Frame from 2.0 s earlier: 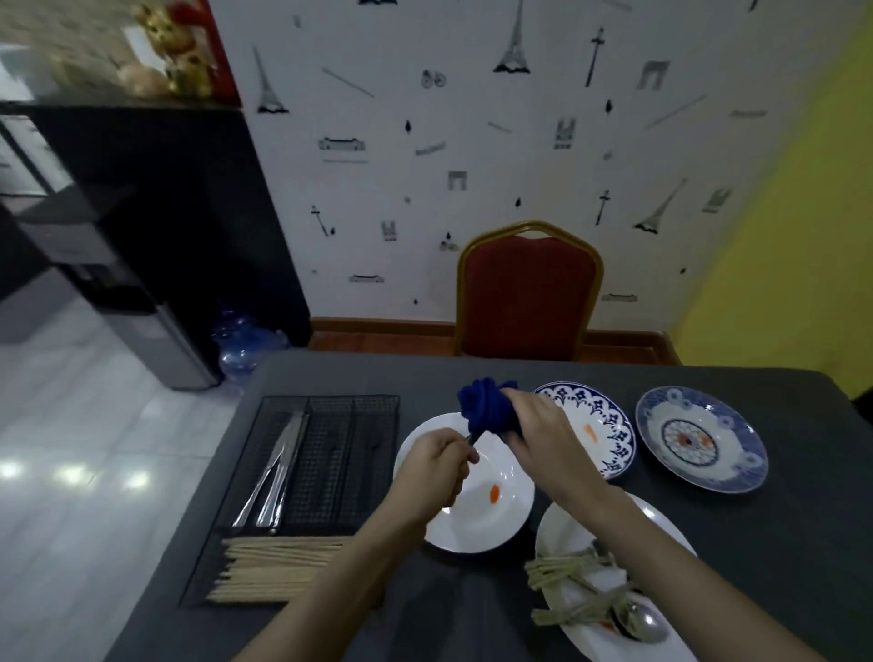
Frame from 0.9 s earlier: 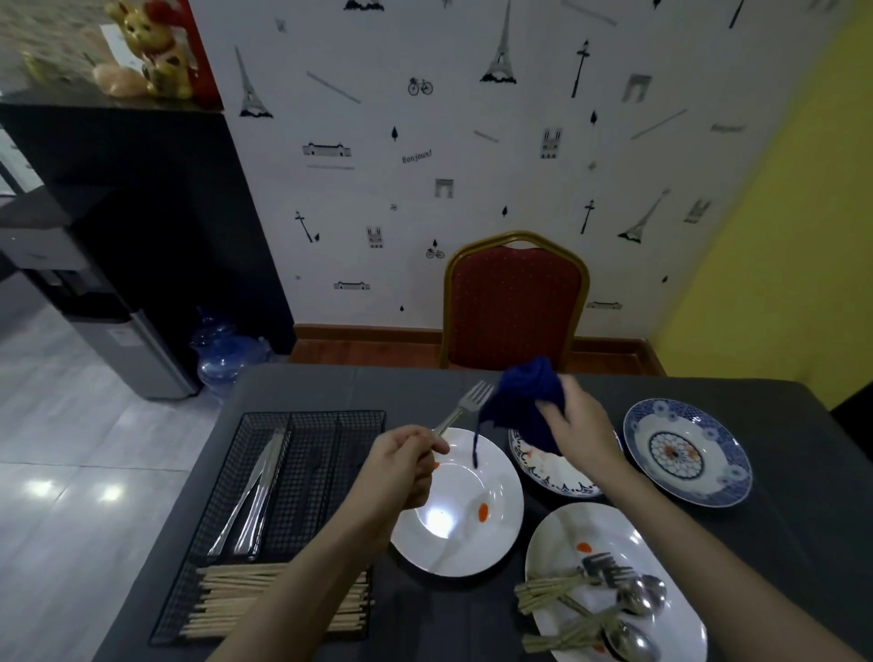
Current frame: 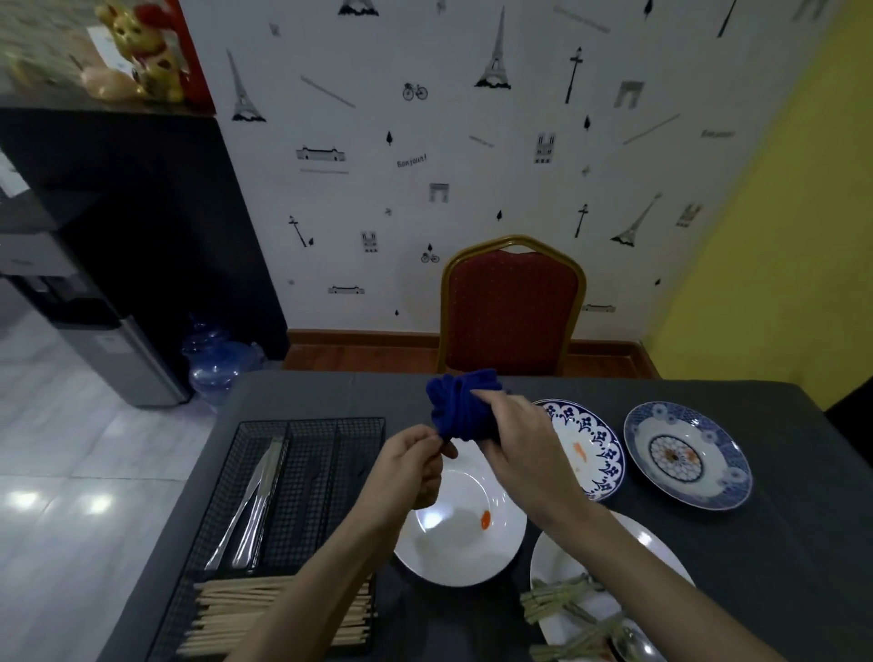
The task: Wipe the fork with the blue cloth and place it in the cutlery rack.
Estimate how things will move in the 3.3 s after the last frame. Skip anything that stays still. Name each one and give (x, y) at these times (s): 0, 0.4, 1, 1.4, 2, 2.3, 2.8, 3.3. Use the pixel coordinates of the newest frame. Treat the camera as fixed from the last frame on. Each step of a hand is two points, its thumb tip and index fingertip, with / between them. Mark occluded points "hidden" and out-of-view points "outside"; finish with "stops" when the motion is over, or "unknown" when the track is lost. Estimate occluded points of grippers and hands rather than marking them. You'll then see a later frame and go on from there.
blue cloth: (462, 404) (486, 387) (465, 379) (448, 404) (506, 384) (473, 396) (468, 407) (455, 408)
metal fork: (445, 440) (444, 453) (449, 431) (432, 440) (446, 444) (452, 450) (453, 443) (327, 457)
left hand: (435, 434)/(455, 456) (427, 469)/(436, 483) (439, 439)/(454, 454) (427, 445)/(442, 460) (424, 459)/(444, 479) (436, 453)/(449, 478) (441, 429)/(456, 448) (314, 496)/(327, 503)
right hand: (475, 434)/(475, 395) (494, 408)/(497, 376) (480, 404)/(477, 368) (461, 429)/(459, 392) (507, 389)/(517, 373) (483, 418)/(482, 384) (483, 426)/(482, 391) (464, 418)/(467, 399)

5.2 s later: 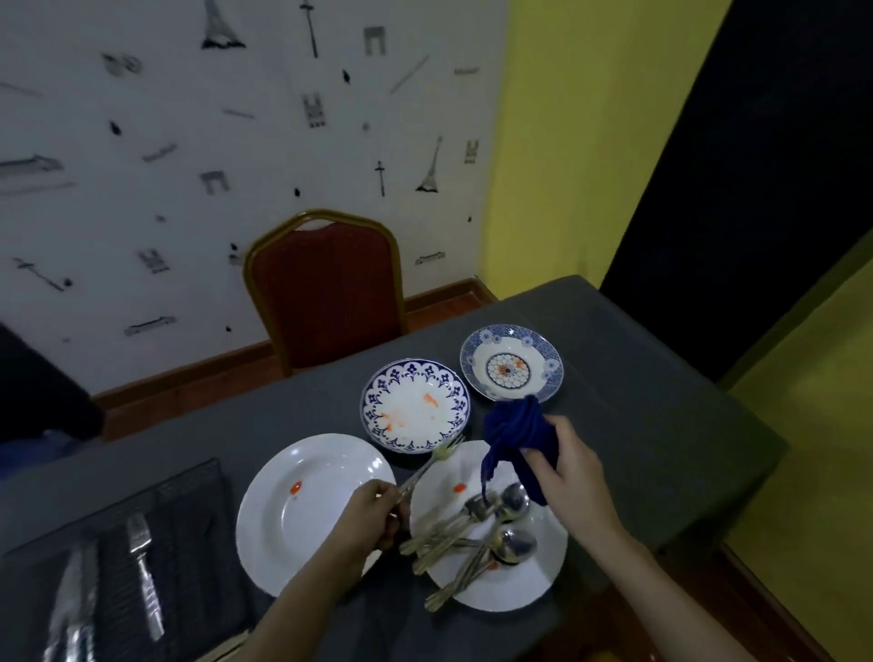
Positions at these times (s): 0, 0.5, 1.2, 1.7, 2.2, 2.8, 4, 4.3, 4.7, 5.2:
blue cloth: (518, 437) (264, 461) (291, 429) (303, 413) (298, 412) (303, 410) (292, 428) (290, 418) (350, 369) (301, 393)
metal fork: (420, 472) (258, 496) (285, 467) (294, 459) (287, 457) (287, 462) (288, 460) (285, 454) (254, 462) (304, 437)
left hand: (396, 492)/(407, 505) (246, 495)/(271, 493) (256, 473)/(280, 489) (262, 475)/(284, 490) (258, 478)/(280, 491) (250, 482)/(271, 498) (269, 465)/(282, 483) (270, 463)/(283, 472) (226, 475)/(259, 493) (274, 451)/(296, 464)
right hand: (524, 445)/(527, 422) (291, 476)/(262, 427) (310, 440)/(292, 408) (318, 418)/(301, 391) (323, 438)/(304, 398) (323, 408)/(309, 384) (311, 436)/(296, 406) (313, 437)/(296, 402) (359, 379)/(356, 355) (319, 410)/(308, 377)

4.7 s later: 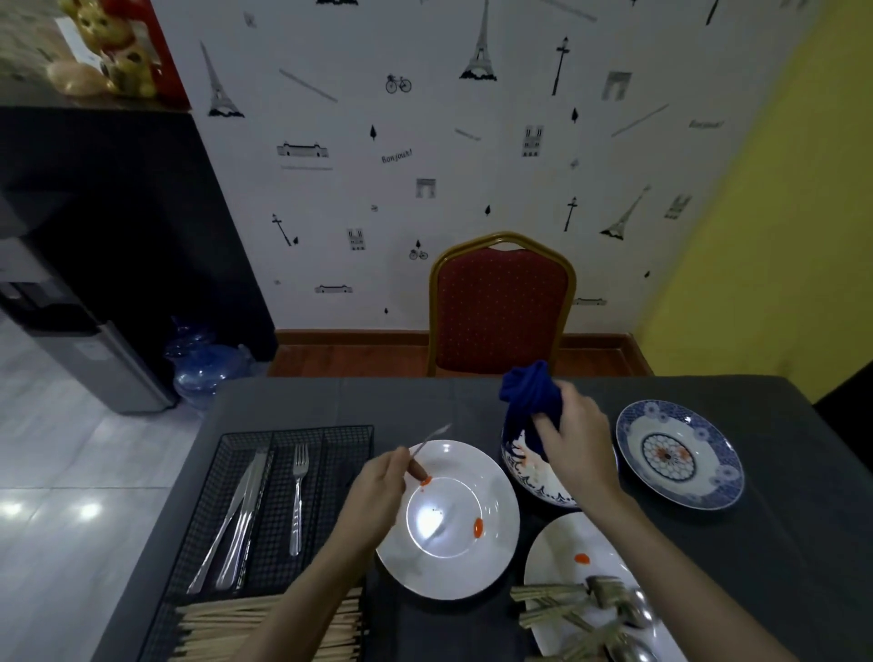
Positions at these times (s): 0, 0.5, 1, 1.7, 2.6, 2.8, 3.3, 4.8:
blue cloth: (531, 400) (483, 406) (474, 412) (425, 449) (718, 573) (723, 578) (596, 439) (487, 461)
metal fork: (419, 448) (467, 445) (367, 463) (298, 497) (291, 498) stops
metal fork: hidden hidden hidden hidden (571, 588) (576, 578) (499, 497) (452, 485)
left hand: (405, 452)/(425, 480) (450, 449)/(464, 470) (342, 514)/(359, 520) (288, 537)/(283, 533) (552, 574)/(550, 566) (551, 572)/(554, 555) (485, 503)/(495, 520) (447, 480)/(457, 491)
right hand: (537, 413)/(541, 389) (493, 428)/(493, 393) (471, 417)/(477, 396) (425, 455)/(426, 439) (714, 577)/(729, 562) (719, 584)/(734, 569) (586, 448)/(606, 425) (498, 493)/(494, 451)

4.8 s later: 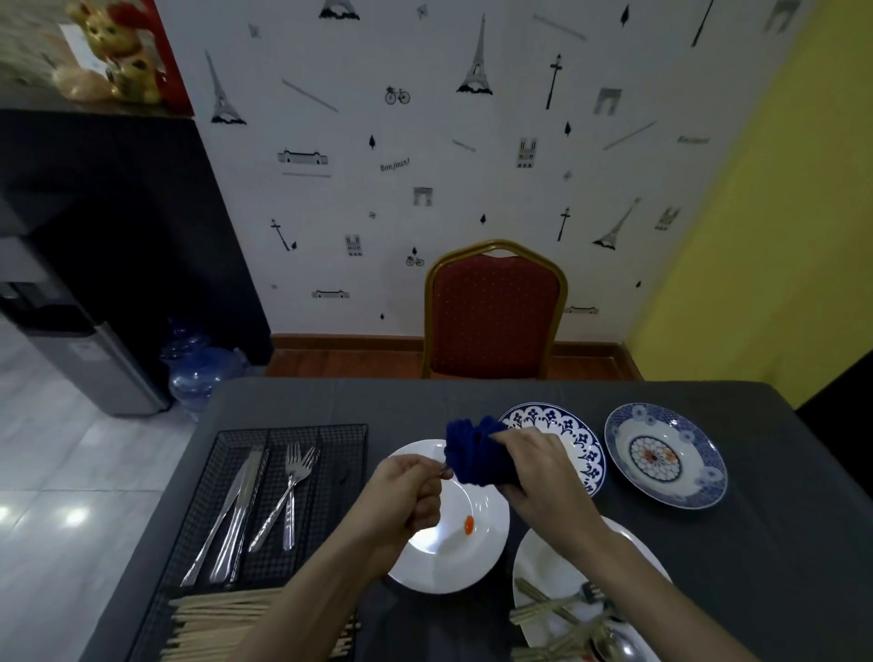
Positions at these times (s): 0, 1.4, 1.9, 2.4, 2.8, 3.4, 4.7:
blue cloth: (479, 452) (480, 420) (468, 431) (474, 418) (466, 429) (540, 398) (455, 422)
metal fork: (445, 472) (454, 459) (454, 465) (455, 457) (447, 461) (443, 453) (309, 475)
left hand: (441, 468)/(450, 478) (437, 464)/(456, 483) (447, 459)/(463, 474) (441, 461)/(459, 476) (436, 457)/(455, 474) (419, 462)/(434, 478) (301, 497)/(310, 503)
right hand: (489, 483)/(486, 442) (493, 442)/(489, 405) (485, 465)/(482, 430) (472, 440)/(482, 407) (476, 457)/(483, 423) (535, 393)/(549, 399) (451, 422)/(468, 424)

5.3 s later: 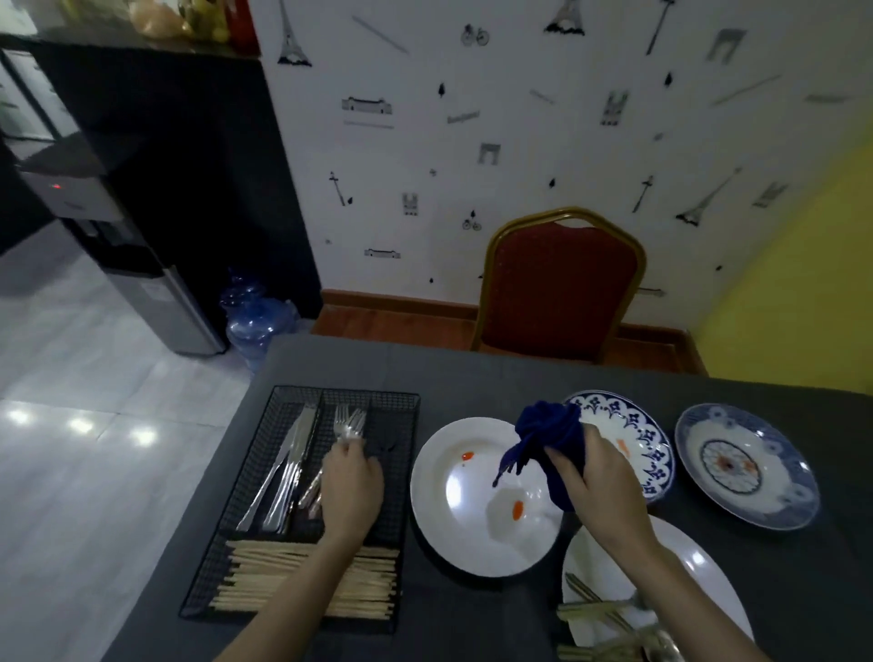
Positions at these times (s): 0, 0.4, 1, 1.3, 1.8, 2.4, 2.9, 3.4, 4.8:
blue cloth: (550, 440) (711, 547) outside (798, 546) (564, 444) (542, 449) (610, 398) (569, 415) (618, 404)
metal fork: (349, 444) (338, 465) stops
metal fork: (607, 607) (607, 607) (631, 568) (625, 544) (544, 484) (514, 476) (513, 447) (536, 455) (503, 446)
left hand: (366, 464)/(365, 459) (596, 555)/(592, 556) (616, 563)/(609, 568) (596, 542)/(607, 564) (520, 477)/(543, 504) (496, 475)/(513, 492) (491, 461)/(499, 480) (514, 458)/(528, 477) (477, 452)/(493, 477)
right hand: (548, 447)/(561, 444) (715, 556)/(724, 555) outside (797, 538)/(804, 548) (566, 483)/(586, 442) (565, 472)/(556, 431) (602, 395)/(624, 394) (570, 447)/(585, 412) (606, 395)/(625, 392)

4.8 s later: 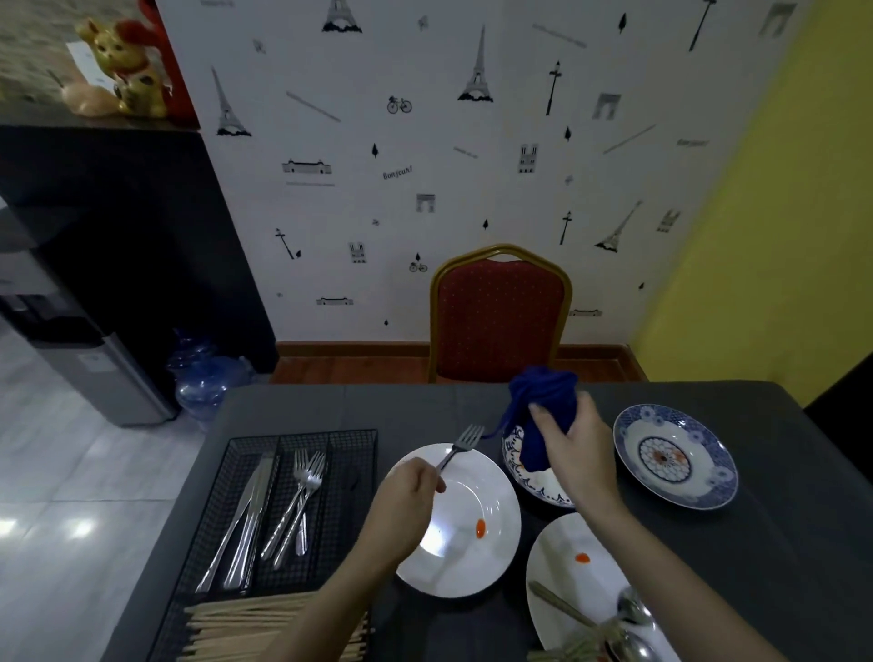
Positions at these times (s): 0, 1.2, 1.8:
blue cloth: (542, 407) (471, 411) (427, 430)
metal fork: (447, 459) (446, 444) (301, 491)
left hand: (426, 468)/(443, 490) (429, 445)/(444, 465) (298, 523)/(304, 537)
right hand: (531, 400)/(547, 396) (476, 431)/(482, 405) (421, 432)/(435, 420)

